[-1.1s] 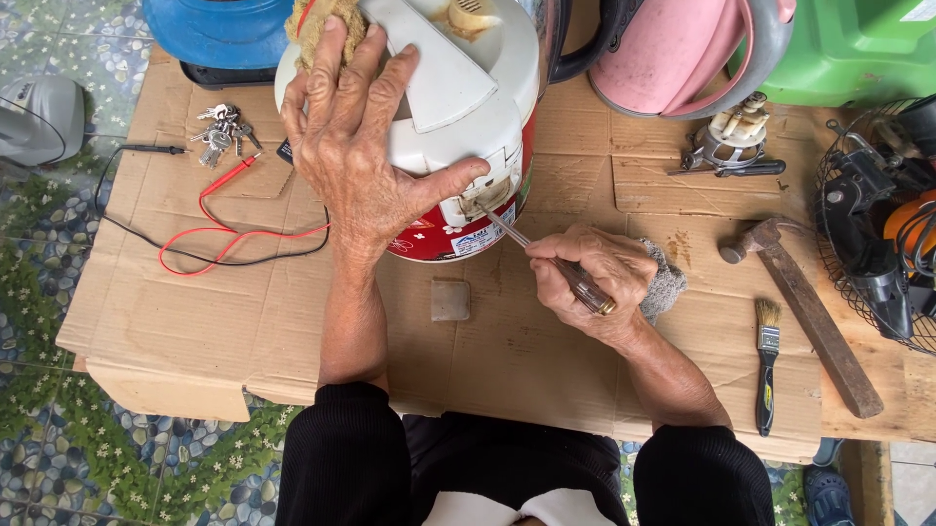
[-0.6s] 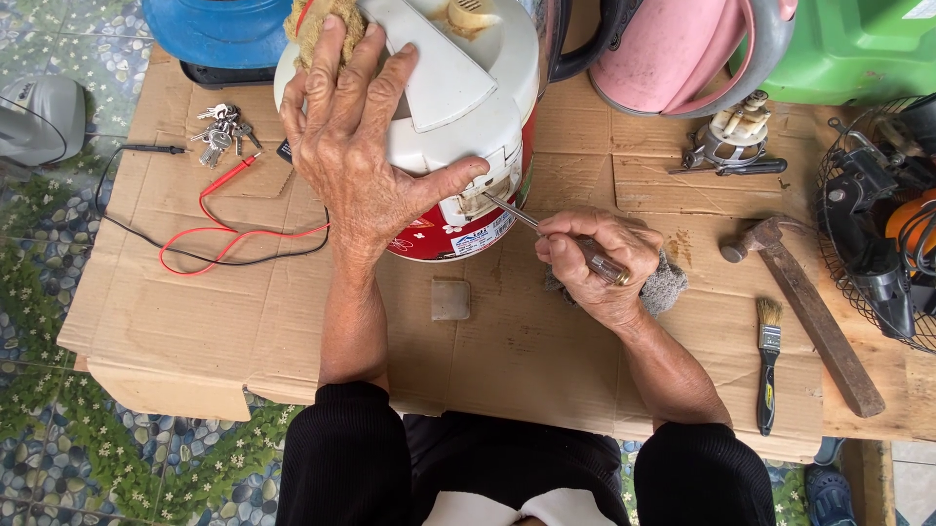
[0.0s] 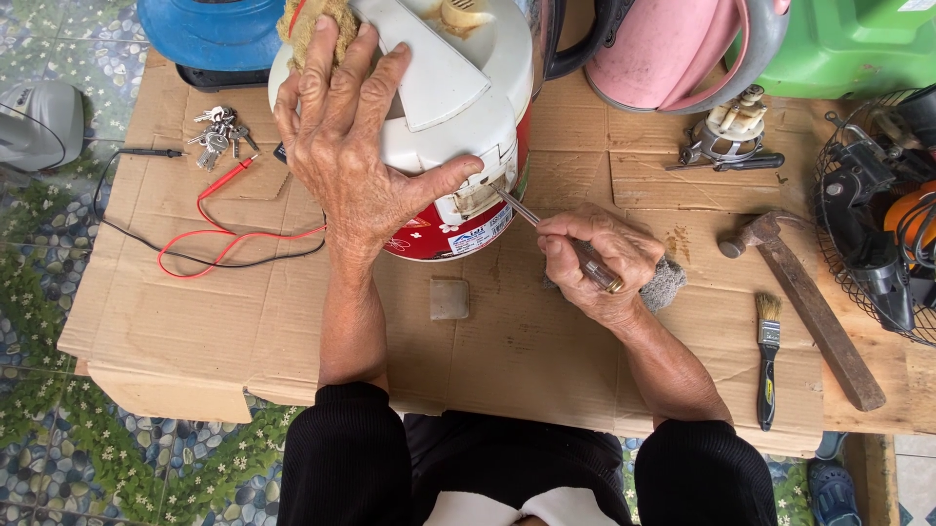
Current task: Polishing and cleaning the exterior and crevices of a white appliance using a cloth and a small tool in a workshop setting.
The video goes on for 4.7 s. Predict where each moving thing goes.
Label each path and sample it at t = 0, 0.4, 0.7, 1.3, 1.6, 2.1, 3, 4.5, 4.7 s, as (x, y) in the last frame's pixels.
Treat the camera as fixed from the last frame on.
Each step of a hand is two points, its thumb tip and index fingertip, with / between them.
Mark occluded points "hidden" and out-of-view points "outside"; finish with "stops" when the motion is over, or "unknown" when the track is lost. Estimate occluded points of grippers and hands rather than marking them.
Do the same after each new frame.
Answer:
screwdriver with translucent brown handle: (557, 241) (550, 253) (555, 250) (556, 244) (554, 247) (547, 253) (551, 253) (544, 256) (530, 261)
right hand: (541, 231)/(546, 229) (535, 241)/(536, 239) (538, 237)/(539, 235) (540, 233)/(550, 230) (537, 234)/(543, 234) (534, 243)/(537, 242) (541, 242)/(543, 240) (539, 246)/(542, 251) (534, 255)/(535, 258)

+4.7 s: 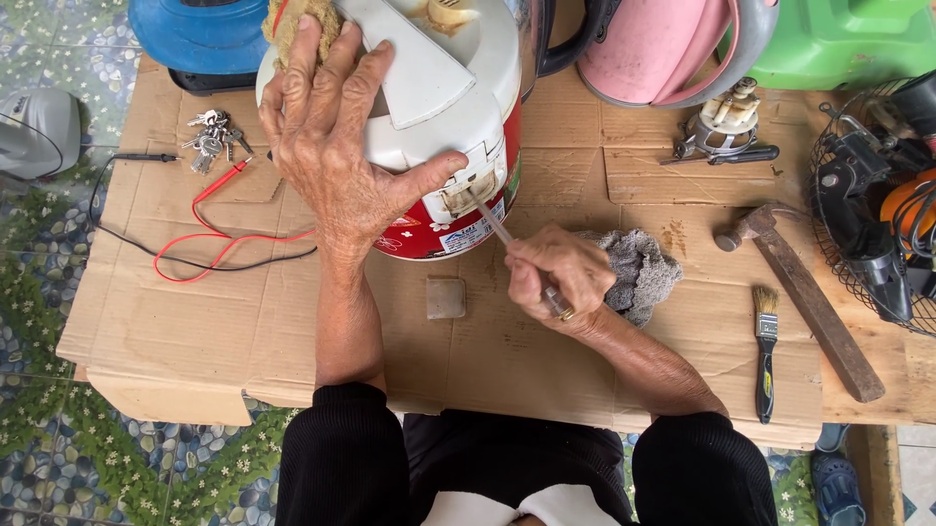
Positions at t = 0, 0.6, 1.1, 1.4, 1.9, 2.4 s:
right hand: (524, 249)/(526, 252) (526, 249)/(523, 253) (502, 265)/(502, 258) (505, 260)/(509, 254) (507, 263)/(509, 261) (527, 247)/(532, 243)

